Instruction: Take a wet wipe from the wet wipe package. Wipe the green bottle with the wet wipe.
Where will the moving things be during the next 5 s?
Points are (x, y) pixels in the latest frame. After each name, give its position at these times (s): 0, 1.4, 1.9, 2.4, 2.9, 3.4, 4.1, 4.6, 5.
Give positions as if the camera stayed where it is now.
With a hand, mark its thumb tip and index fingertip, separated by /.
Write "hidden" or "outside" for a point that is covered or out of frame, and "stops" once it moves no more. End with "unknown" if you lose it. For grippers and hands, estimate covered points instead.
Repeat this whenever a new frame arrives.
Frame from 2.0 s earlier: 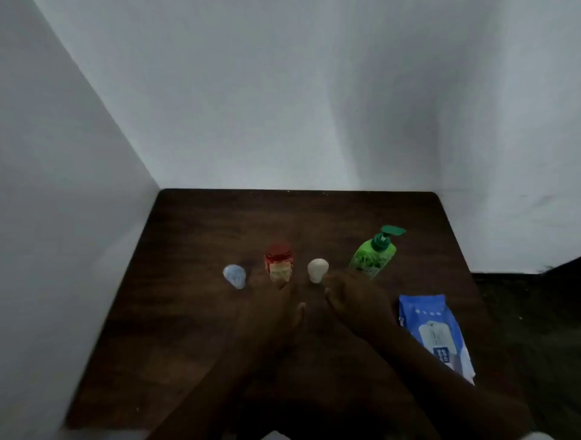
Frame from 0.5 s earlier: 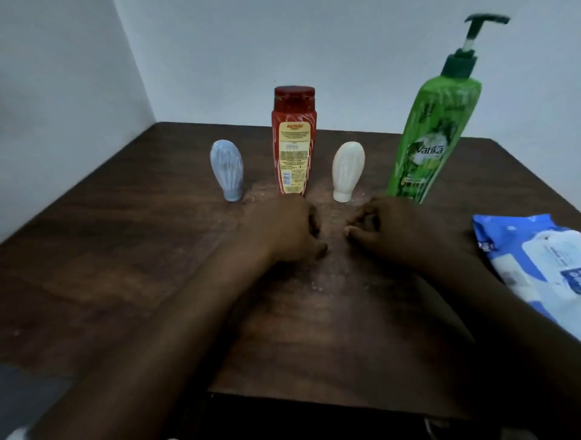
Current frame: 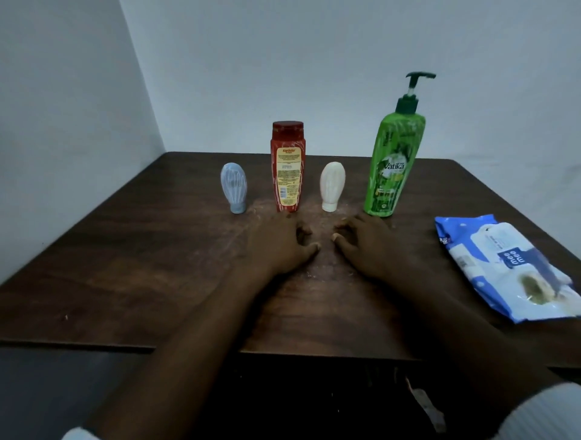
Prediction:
white wet wipe: hidden hidden hidden hidden (526, 209) (430, 216) (395, 221) stops
left hand: (322, 244)/(308, 231) (493, 299)/(480, 261) (488, 297)/(480, 261) (488, 297)/(480, 261) (485, 294)/(479, 260) (407, 213)/(412, 203) (389, 215)/(383, 200) (383, 230)/(389, 205) (383, 223)/(389, 205)
right hand: (333, 236)/(340, 229) (550, 265)/(547, 259) (511, 268)/(535, 275) (521, 263)/(545, 267) (556, 201)/(552, 207) (447, 213)/(448, 209) (396, 227)/(403, 226) (400, 229)/(407, 225) (401, 226)/(411, 214)

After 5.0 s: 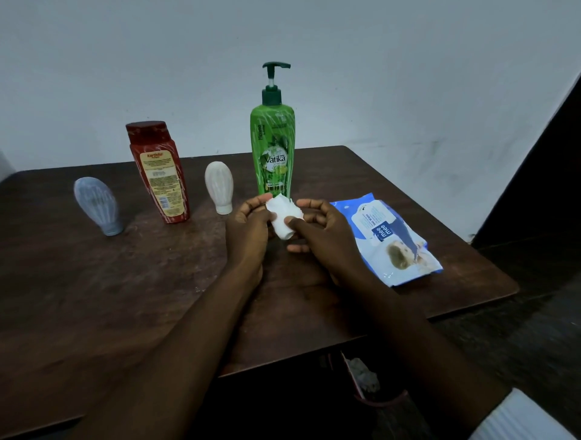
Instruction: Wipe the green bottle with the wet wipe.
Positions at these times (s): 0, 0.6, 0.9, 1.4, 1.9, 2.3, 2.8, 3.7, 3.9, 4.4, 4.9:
green pump bottle: (273, 149) (273, 149) (273, 149) (274, 154) (244, 187) (219, 201) (215, 199) (212, 201) (212, 201) (216, 203) (220, 203)
white wet wipe: (284, 216) (290, 220) (292, 220) (292, 216) (287, 173) (221, 142) (217, 143) (249, 264) (235, 239) (200, 125) (183, 144)
left hand: (270, 218)/(272, 199) (251, 142)/(245, 121) (273, 96)/(253, 79) (279, 101)/(279, 92) (237, 105)/(239, 91) (205, 116)/(212, 104) (200, 115)/(211, 101) (190, 118)/(202, 107) (187, 116)/(202, 107) (194, 113)/(211, 102) (212, 136)/(215, 118)
right hand: (286, 219)/(295, 204) (293, 225)/(299, 205) (292, 219)/(292, 211) (294, 217)/(294, 201) (288, 170)/(291, 156) (235, 153)/(222, 135) (221, 147)/(217, 135) (259, 268)/(246, 258) (243, 244)/(238, 233) (205, 124)/(205, 117) (198, 142)/(181, 137)

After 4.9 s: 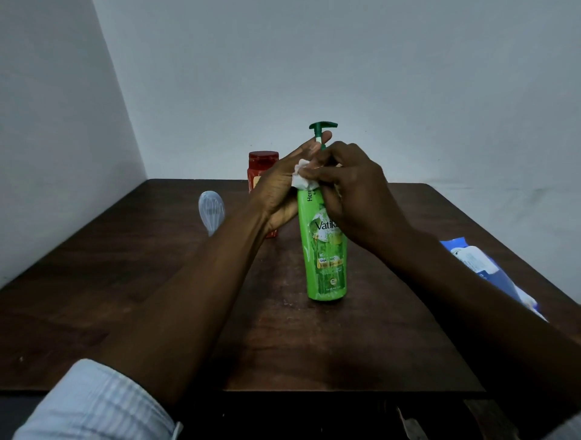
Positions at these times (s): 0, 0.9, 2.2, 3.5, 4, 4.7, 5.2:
green pump bottle: (323, 229) (319, 225) (325, 226) (327, 228) (327, 229) (312, 224) (313, 224)
white wet wipe: (304, 175) (313, 300) (300, 231) (310, 173) (358, 175) (334, 242) (338, 278)
left hand: (323, 170)/(328, 154) (310, 151)/(323, 144) (323, 153)/(332, 146) (326, 156)/(345, 148) (324, 154)/(339, 144) (298, 153)/(311, 144) (301, 153)/(314, 144)
right hand: (319, 175)/(302, 169) (327, 312)/(315, 303) (322, 236)/(306, 229) (331, 173)/(316, 165) (366, 170)/(360, 157) (344, 245)/(335, 242) (349, 279)/(340, 278)

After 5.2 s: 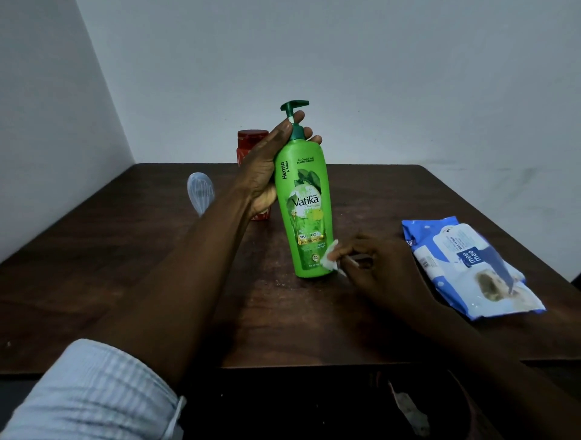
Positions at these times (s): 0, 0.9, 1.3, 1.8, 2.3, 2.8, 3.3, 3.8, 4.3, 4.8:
green pump bottle: (305, 204) (311, 204) (313, 203) (314, 204) (312, 205) (313, 206) (318, 203) (330, 205) (342, 203) (348, 201)
white wet wipe: (330, 257) (324, 175) (329, 258) (323, 220) (305, 144) (289, 201) (313, 271) (320, 177) (341, 140) (350, 142)
left hand: (291, 130)/(305, 121) (302, 129)/(316, 120) (307, 127)/(320, 120) (308, 127)/(322, 119) (300, 130)/(316, 120) (306, 129)/(315, 124) (316, 129)/(321, 123) (330, 126)/(324, 123) (345, 118)/(348, 123) (344, 115)/(352, 117)
right hand: (342, 258)/(333, 256) (341, 182)/(330, 175) (343, 260)/(331, 255) (340, 224)/(326, 217) (320, 147)/(307, 145) (308, 210)/(292, 205) (332, 282)/(313, 277) (340, 183)/(324, 177) (358, 132)/(341, 131) (363, 145)/(353, 140)

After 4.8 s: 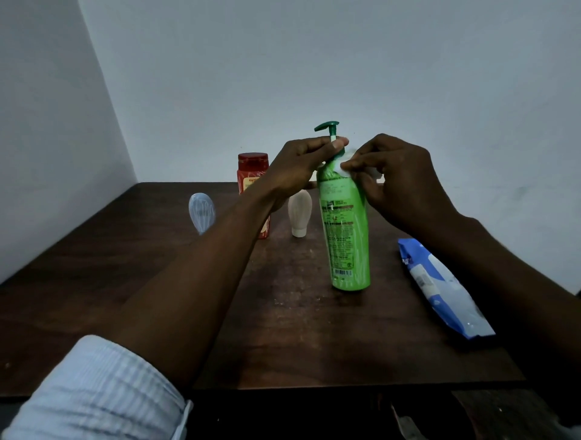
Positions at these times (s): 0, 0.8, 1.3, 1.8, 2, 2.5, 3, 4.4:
green pump bottle: (344, 220) (343, 219) (330, 222) (325, 223) (327, 223) (326, 222) (323, 221) (325, 227)
white wet wipe: (344, 165) (349, 261) (344, 276) (332, 188) (332, 175) (320, 175) (335, 274) (322, 241)
left hand: (338, 141)/(346, 141) (338, 141)/(344, 142) (331, 145)/(331, 153) (328, 147)/(328, 155) (319, 146)/(326, 149) (317, 148)/(326, 147) (312, 148)/(322, 149) (314, 154)/(318, 159)
right hand: (356, 169)/(347, 164) (362, 274)/(351, 265) (352, 284)/(343, 273) (342, 192)/(329, 183) (340, 171)/(330, 165) (339, 188)/(318, 177) (350, 292)/(326, 278) (345, 262)/(320, 243)

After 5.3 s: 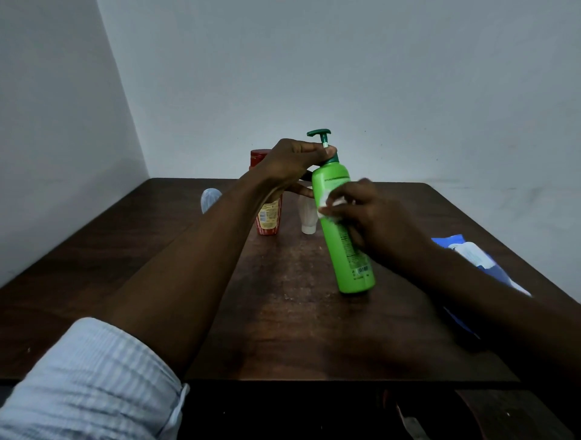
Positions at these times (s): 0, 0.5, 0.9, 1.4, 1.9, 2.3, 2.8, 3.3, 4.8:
green pump bottle: (341, 225) (341, 230) (339, 226) (339, 229) (342, 231) (344, 229) (349, 230) (350, 231) (332, 233)
white wet wipe: (328, 205) (323, 199) (348, 279) (349, 265) (339, 177) (357, 181) (323, 178) (367, 174) (371, 295)
left hand: (332, 150)/(335, 156) (328, 156)/(332, 164) (327, 156)/(331, 163) (327, 154)/(336, 155) (328, 154)/(339, 153) (332, 152)/(343, 149) (341, 152)/(346, 149) (342, 152)/(352, 144) (305, 165)/(312, 159)
right hand: (347, 221)/(326, 212) (345, 224)/(322, 209) (368, 300)/(344, 286) (366, 280)/(342, 271) (351, 178)/(337, 170) (367, 176)/(356, 163) (338, 194)/(323, 182) (378, 168)/(367, 165) (381, 294)/(369, 268)

